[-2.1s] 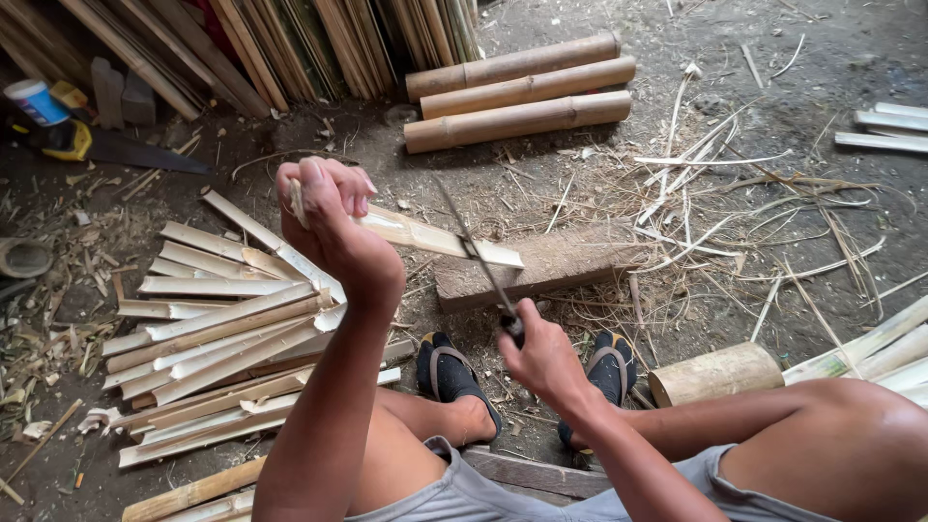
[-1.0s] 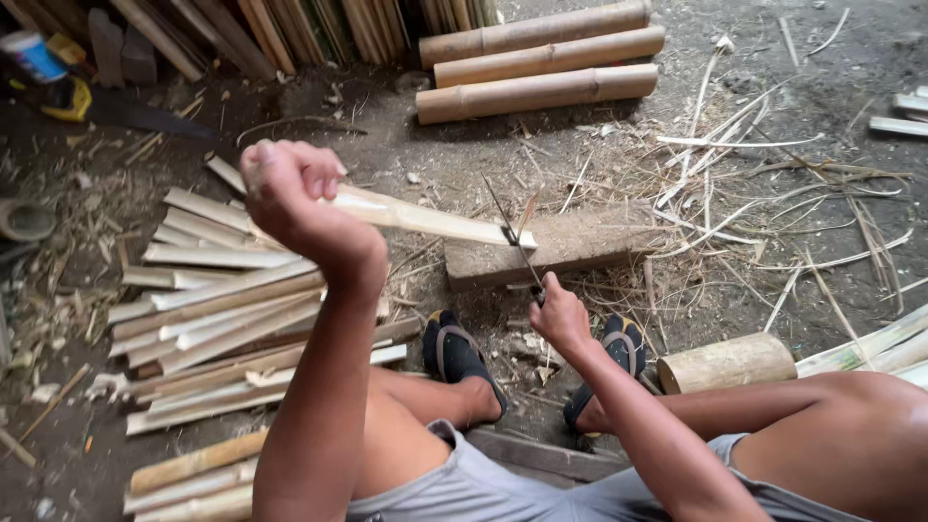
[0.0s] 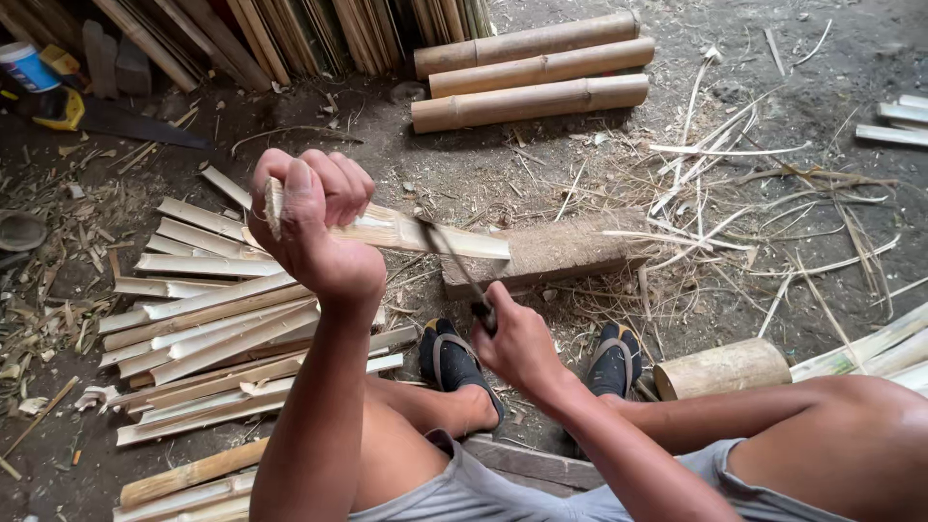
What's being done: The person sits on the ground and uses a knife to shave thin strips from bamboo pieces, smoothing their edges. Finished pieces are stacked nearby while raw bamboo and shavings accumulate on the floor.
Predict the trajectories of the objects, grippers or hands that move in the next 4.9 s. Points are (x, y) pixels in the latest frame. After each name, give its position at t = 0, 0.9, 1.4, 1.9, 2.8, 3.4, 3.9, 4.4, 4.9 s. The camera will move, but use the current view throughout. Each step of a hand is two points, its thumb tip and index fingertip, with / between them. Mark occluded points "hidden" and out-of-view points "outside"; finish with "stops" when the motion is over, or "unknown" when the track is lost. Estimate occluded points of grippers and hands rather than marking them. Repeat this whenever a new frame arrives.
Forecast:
long machete-like knife: (461, 270) (503, 277) (507, 271) (520, 273) (461, 226) (473, 223) (516, 256) (523, 259) (384, 223)
split bamboo slat: (399, 231) (390, 225) (420, 227) (403, 227) (392, 175) (402, 179) (387, 177) (383, 171) (284, 212)
left hand: (299, 165)/(315, 202) (256, 149)/(301, 191) (294, 149)/(351, 188) (254, 141)/(310, 194) (324, 120)/(342, 118) (344, 114)/(339, 127) (288, 97)/(289, 101) (424, 188)/(411, 186) (282, 222)/(302, 246)
right hand: (480, 314)/(494, 300) (516, 323)/(526, 305) (529, 334)/(535, 322) (535, 322)/(544, 306) (508, 325)/(517, 314) (519, 321)/(526, 306) (537, 322)/(546, 312) (538, 318)/(546, 306) (419, 282)/(424, 275)

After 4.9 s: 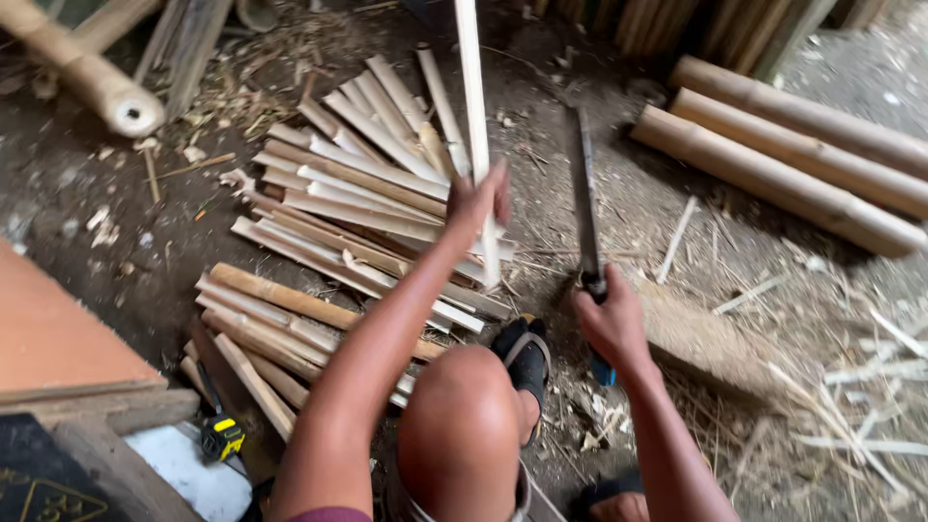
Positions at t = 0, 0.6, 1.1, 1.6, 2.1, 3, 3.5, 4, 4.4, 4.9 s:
long machete-like knife: (589, 218) (372, 255) (370, 234) (380, 225) (544, 209) (922, 367) (917, 373) (874, 401) (761, 387) (709, 363)
split bamboo slat: (477, 130) (300, 313) stops
split bamboo slat: (355, 264) (355, 264) (359, 255) (386, 285) (475, 179) (802, 227) (799, 233) (815, 279) (811, 294) (780, 279)
left hand: (505, 158)/(502, 189) (366, 308)/(377, 316) (369, 267)/(379, 267) (344, 263)/(349, 267) (456, 180)/(464, 179) (875, 260)/(856, 251) (879, 276)/(861, 270) outside outside outside
right hand: (581, 294)/(589, 290) (410, 287)/(417, 278) (407, 274)/(416, 271) (418, 275)/(432, 269) (556, 290)/(571, 288) (830, 481)/(842, 499) (843, 488)/(856, 487) (822, 473)/(837, 479) (746, 436)/(752, 427) (692, 423)/(702, 421)

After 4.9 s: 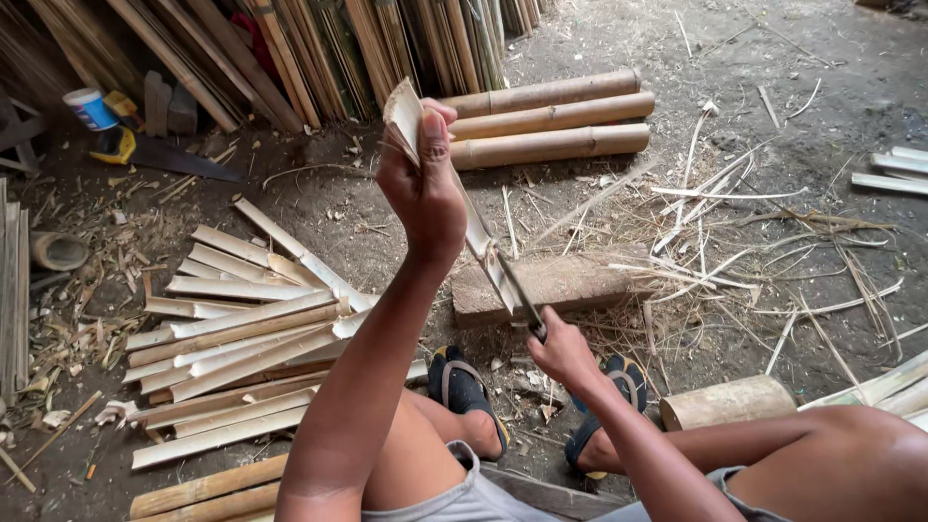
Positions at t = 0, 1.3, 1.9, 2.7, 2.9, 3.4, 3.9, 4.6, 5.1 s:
long machete-like knife: (519, 291) (518, 233) (524, 290) (581, 281) (551, 297) (556, 278) (551, 287) (469, 252) (466, 250)
split bamboo slat: (464, 210) (467, 171) (464, 184) (433, 183) (434, 191) (428, 207) (429, 219) (438, 253) (424, 248)
left hand: (427, 116)/(448, 120) (466, 102)/(443, 98) (448, 64)/(424, 69) (411, 117)/(386, 106) (403, 128)/(386, 128) (406, 151)/(398, 164) (396, 155)/(401, 173) (399, 234)/(397, 223) (391, 222)/(388, 212)
right hand: (537, 341)/(545, 335) (531, 303)/(541, 303) (536, 336)/(544, 328) (566, 342)/(577, 341) (559, 341)/(572, 332) (567, 325)/(580, 318) (565, 335)/(576, 329) (507, 345)/(520, 330) (502, 336)/(512, 313)

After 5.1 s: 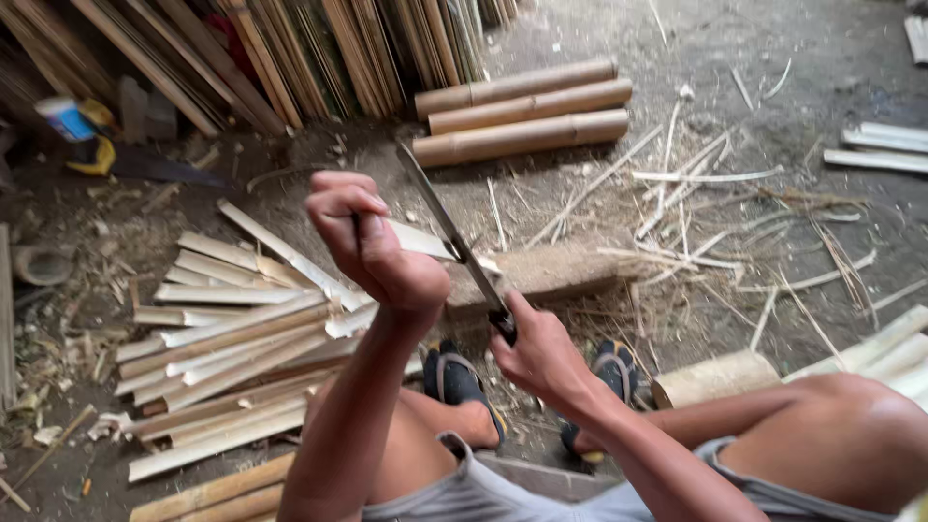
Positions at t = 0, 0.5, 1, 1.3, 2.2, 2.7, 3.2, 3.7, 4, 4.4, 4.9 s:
long machete-like knife: (457, 242) (465, 240) (457, 224) (468, 233) (523, 289) (472, 250) (451, 241) (467, 226) (431, 229) (478, 250) (526, 276)
split bamboo slat: (413, 239) (424, 231) (437, 237) (464, 252) (387, 220) (435, 254) (428, 253) (430, 232) (411, 235) (380, 207) (388, 195)
left hand: (380, 215)/(376, 205) (389, 192)/(381, 187) (398, 192)/(382, 182) (399, 190)/(387, 182) (293, 168)/(298, 148) (383, 240)/(390, 234) (373, 234)/(379, 228) (386, 215)/(396, 213) (359, 217)/(367, 211) (280, 165)/(284, 163) (251, 132)/(306, 132)
right hand: (495, 326)/(503, 303) (499, 319)/(512, 304) (503, 323)/(516, 309) (502, 321)/(516, 304) (544, 334)/(548, 316) (510, 347)/(521, 330) (494, 340)/(505, 324) (503, 316)/(517, 304) (497, 345)/(511, 334) (508, 321)/(515, 310) (548, 331)/(550, 300)

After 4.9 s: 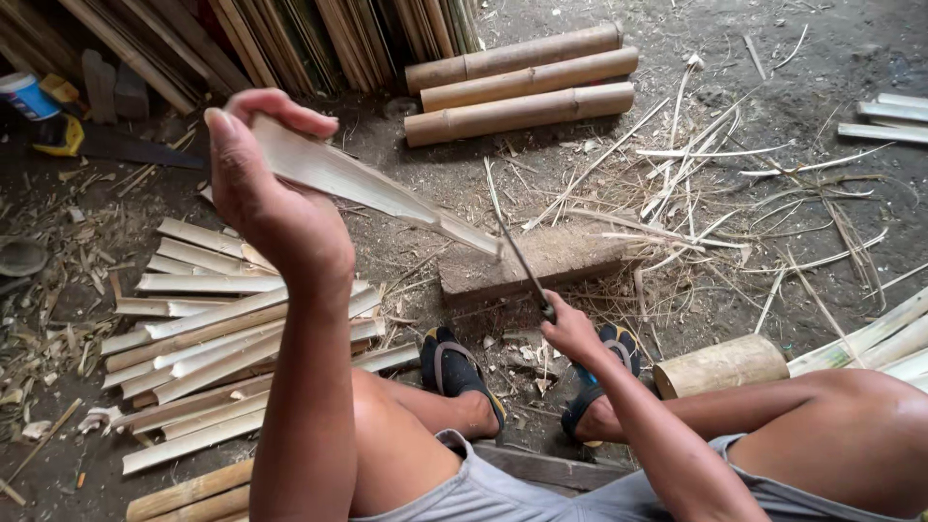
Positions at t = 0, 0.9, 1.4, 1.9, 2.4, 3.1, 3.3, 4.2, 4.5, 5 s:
long machete-like knife: (523, 264) (480, 249) (530, 273) (455, 240) (494, 256) (474, 244) (478, 248) (471, 217) (450, 217) (445, 221)
split bamboo slat: (377, 190) (398, 230) (387, 214) (387, 214) (361, 209) (381, 211) (395, 215) (416, 182) (398, 182) (384, 188)
left hand: (221, 124)/(284, 122) (275, 158)/(322, 209) (242, 122)/(291, 176) (248, 147)/(325, 187) (196, 135)/(269, 171) (255, 128)/(302, 178) (274, 128)/(309, 181) (373, 147)/(380, 154) (337, 123)/(354, 149) (303, 118)/(325, 143)
right hand: (547, 321)/(549, 288) (508, 341)/(498, 281) (538, 320)/(537, 288) (484, 325)/(478, 268) (507, 310)/(507, 269) (520, 333)/(510, 289) (512, 333)/(503, 284) (525, 323)/(516, 288) (495, 320)/(490, 296) (497, 324)/(485, 291)

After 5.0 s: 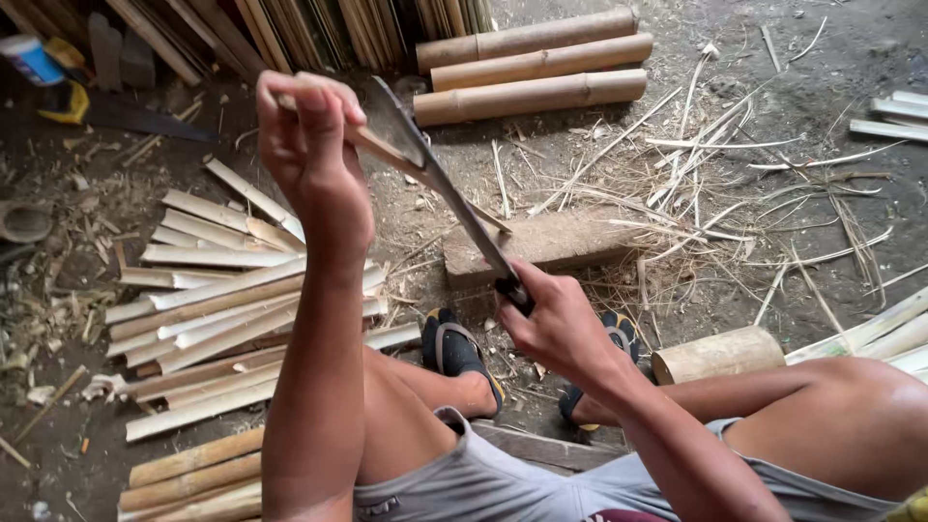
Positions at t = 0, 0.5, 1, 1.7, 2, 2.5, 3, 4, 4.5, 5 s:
long machete-like knife: (457, 200) (478, 207) (527, 252) (466, 198) (503, 214) (476, 202) (502, 231) (598, 238) (550, 247) (474, 229)
split bamboo slat: (399, 160) (410, 158) (399, 157) (409, 153) (408, 152) (404, 152) (385, 150) (447, 111) (421, 158) (390, 190)
left hand: (319, 81)/(340, 110) (328, 90)/(346, 119) (277, 69)/(312, 106) (330, 76)/(352, 110) (323, 72)/(348, 109) (308, 64)/(334, 98) (257, 68)/(296, 97) (476, 138)/(477, 119) (382, 94)/(390, 103) (302, 116)/(312, 144)
right hand: (506, 306)/(494, 273) (523, 303)/(512, 258) (541, 301)/(543, 271) (506, 301)/(496, 264) (518, 287)/(522, 251) (507, 289)/(502, 256) (530, 302)/(531, 276) (589, 303)/(602, 283) (560, 314)/(567, 286) (494, 300)/(507, 284)

